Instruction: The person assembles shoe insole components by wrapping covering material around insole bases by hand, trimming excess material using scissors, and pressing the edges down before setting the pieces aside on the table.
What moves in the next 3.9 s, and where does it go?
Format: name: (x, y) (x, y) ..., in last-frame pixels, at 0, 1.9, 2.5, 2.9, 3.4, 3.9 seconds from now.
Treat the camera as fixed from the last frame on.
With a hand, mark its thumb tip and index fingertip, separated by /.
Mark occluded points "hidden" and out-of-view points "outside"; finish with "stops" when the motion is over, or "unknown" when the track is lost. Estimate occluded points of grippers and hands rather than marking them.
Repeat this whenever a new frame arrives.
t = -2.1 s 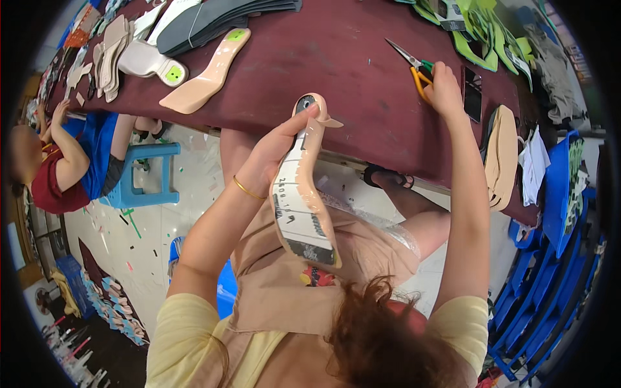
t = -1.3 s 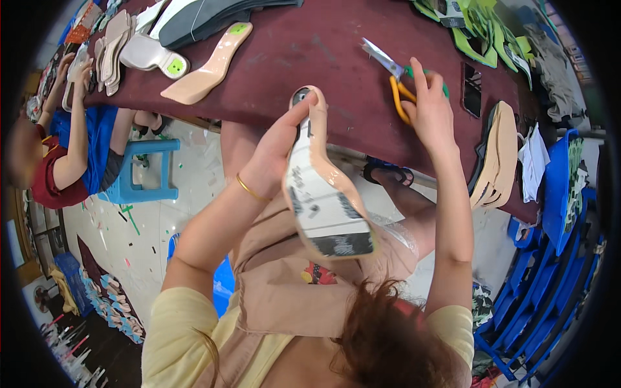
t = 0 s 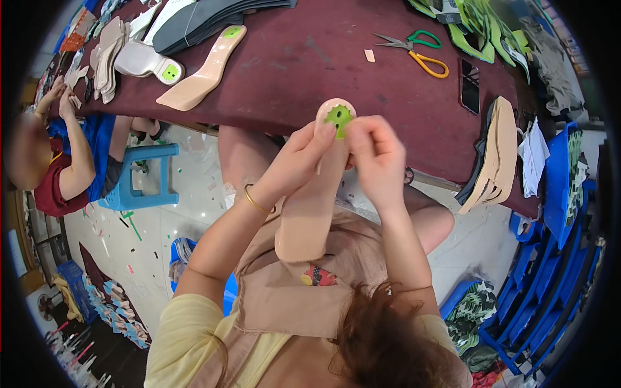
beige wrapped insole with green heel patch: (316, 180) (296, 203) (311, 166) (324, 172) (328, 175) (309, 103)
left hand: (328, 121)/(350, 131) (314, 161)/(305, 162) (322, 133)/(337, 138) (312, 134)/(340, 151) (315, 127)/(343, 149) (322, 86)/(302, 102)
right hand: (352, 127)/(352, 131) (353, 94)/(342, 113) (343, 129)/(317, 110) (342, 132)/(319, 127) (326, 163)/(326, 123) (409, 66)/(427, 46)

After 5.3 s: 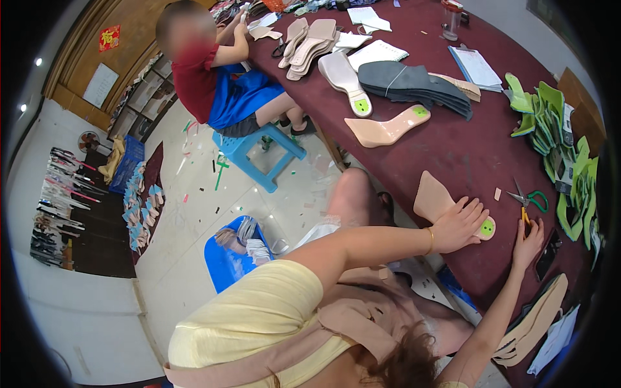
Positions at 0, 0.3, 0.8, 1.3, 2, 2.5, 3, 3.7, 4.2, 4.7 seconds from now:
scissors with green and yellow handles: (526, 203) (534, 206) (552, 230) (553, 226) (550, 227) (554, 234) stops
right hand: (526, 223)/(534, 221) (532, 226)/(538, 223) (542, 235)/(546, 237) (541, 236)/(544, 234) (539, 230)/(540, 232) (545, 238)/(546, 236) stops

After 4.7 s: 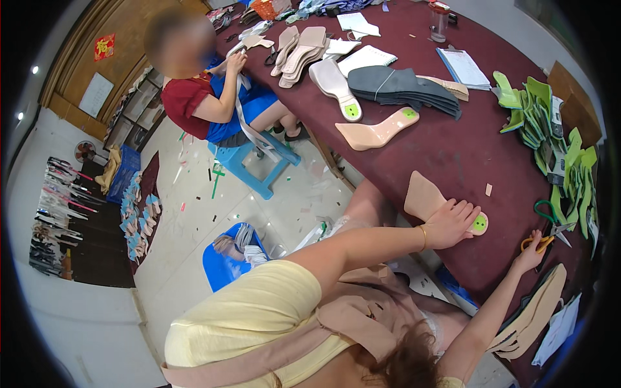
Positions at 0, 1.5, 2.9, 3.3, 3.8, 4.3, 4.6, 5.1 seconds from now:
scissors with green and yellow handles: (549, 228) (548, 229) (554, 258) (561, 266) (520, 229) (520, 209) (520, 202) (513, 168)
right hand: (540, 232)/(540, 233) (539, 233)/(541, 233) (547, 257)/(554, 253) (546, 258)/(554, 256) (509, 235)/(515, 233) (507, 219)/(507, 221) (506, 211)/(507, 212) (507, 188)/(515, 187)

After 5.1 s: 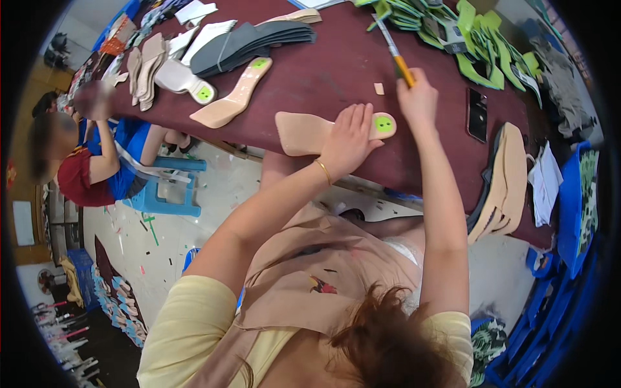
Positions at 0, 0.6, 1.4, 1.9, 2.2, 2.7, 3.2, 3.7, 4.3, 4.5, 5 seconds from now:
beige wrapped insole with green heel patch: (330, 132) (223, 104) stops
scissors with green and yellow handles: (396, 55) (428, 73) stops
flat beige covering piece with serrated tail: (512, 173) (512, 173) (512, 173) (512, 173) (512, 173) (512, 173) (502, 174) (507, 173) (529, 359) (537, 338) (350, 114)
left hand: (379, 141)/(370, 105) (259, 88)/(237, 66) (272, 92)/(252, 63) (368, 180)/(377, 166) (383, 159)/(411, 166) (367, 164)/(393, 169) (342, 197)/(331, 217) (508, 171)/(509, 144) (514, 172)/(512, 147) (494, 181)/(494, 159) (321, 105)/(321, 96)
right hand: (400, 79)/(410, 73) (412, 89)/(430, 75) (379, 86)/(385, 67) (342, 232)/(342, 218) (382, 181)/(405, 150) (366, 198)/(381, 164) (501, 158)/(508, 162) (505, 157)/(506, 158) (529, 370)/(531, 367) (537, 343)/(537, 342) (335, 156)/(342, 133)

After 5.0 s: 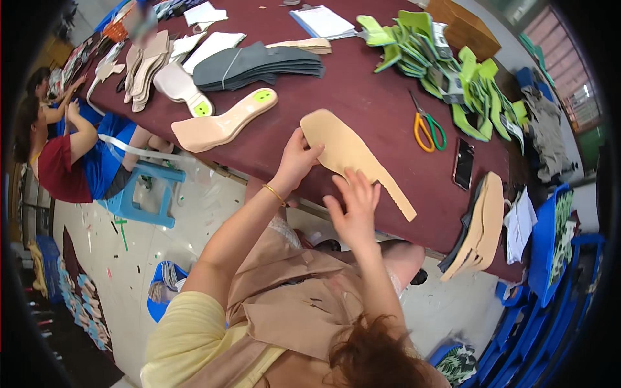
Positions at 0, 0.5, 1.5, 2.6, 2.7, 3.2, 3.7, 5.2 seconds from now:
green insole base with grey and white underside: hidden (386, 43) (339, 195) (327, 197) (335, 208) (292, 177) (301, 184) (245, 158)
left hand: (320, 141)/(320, 131) (310, 140)/(295, 116) (327, 205)/(352, 195) (276, 188)/(303, 162) (316, 205)/(324, 183) (252, 155)/(316, 161) (264, 163)/(324, 170) (216, 156)/(262, 146)
right hand: (330, 195)/(340, 174) (386, 35)/(385, 47) (347, 202)/(361, 176) (313, 225)/(322, 202) (336, 228)/(337, 211) (306, 248)/(311, 239) (310, 249)/(317, 243) (334, 227)/(332, 228)

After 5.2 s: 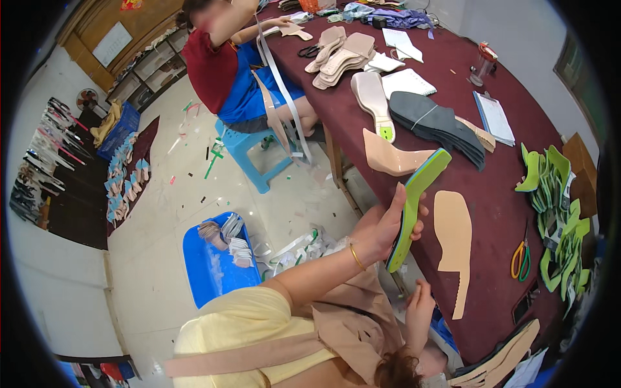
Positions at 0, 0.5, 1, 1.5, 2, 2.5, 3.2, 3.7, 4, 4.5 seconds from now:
flat beige covering piece with serrated tail: (454, 241) (454, 241) (454, 241) (454, 241) (454, 241) (454, 241) (450, 241) (443, 255) (434, 269) (442, 257)
green insole base with grey and white underside: (413, 202) (447, 228) (484, 303) (467, 321) (470, 315) (462, 319) (456, 327) (452, 294) (452, 283) (461, 291)
left hand: (397, 186)/(427, 201) (428, 230)/(444, 217) (414, 226)/(414, 228) (411, 206)/(393, 209) (406, 251)/(406, 252) (428, 253)/(424, 252) (442, 207)/(434, 193) (450, 237)/(468, 242) (451, 239)/(472, 252) (445, 224)/(466, 233)
right hand: (418, 292)/(416, 291) (416, 283)/(433, 268) (472, 316)/(484, 300) (476, 332)/(471, 316) (478, 327)/(475, 310) (471, 331)/(465, 314) (460, 339)/(456, 321) (445, 319)/(455, 298) (443, 306)/(450, 292) (453, 313)/(461, 295)

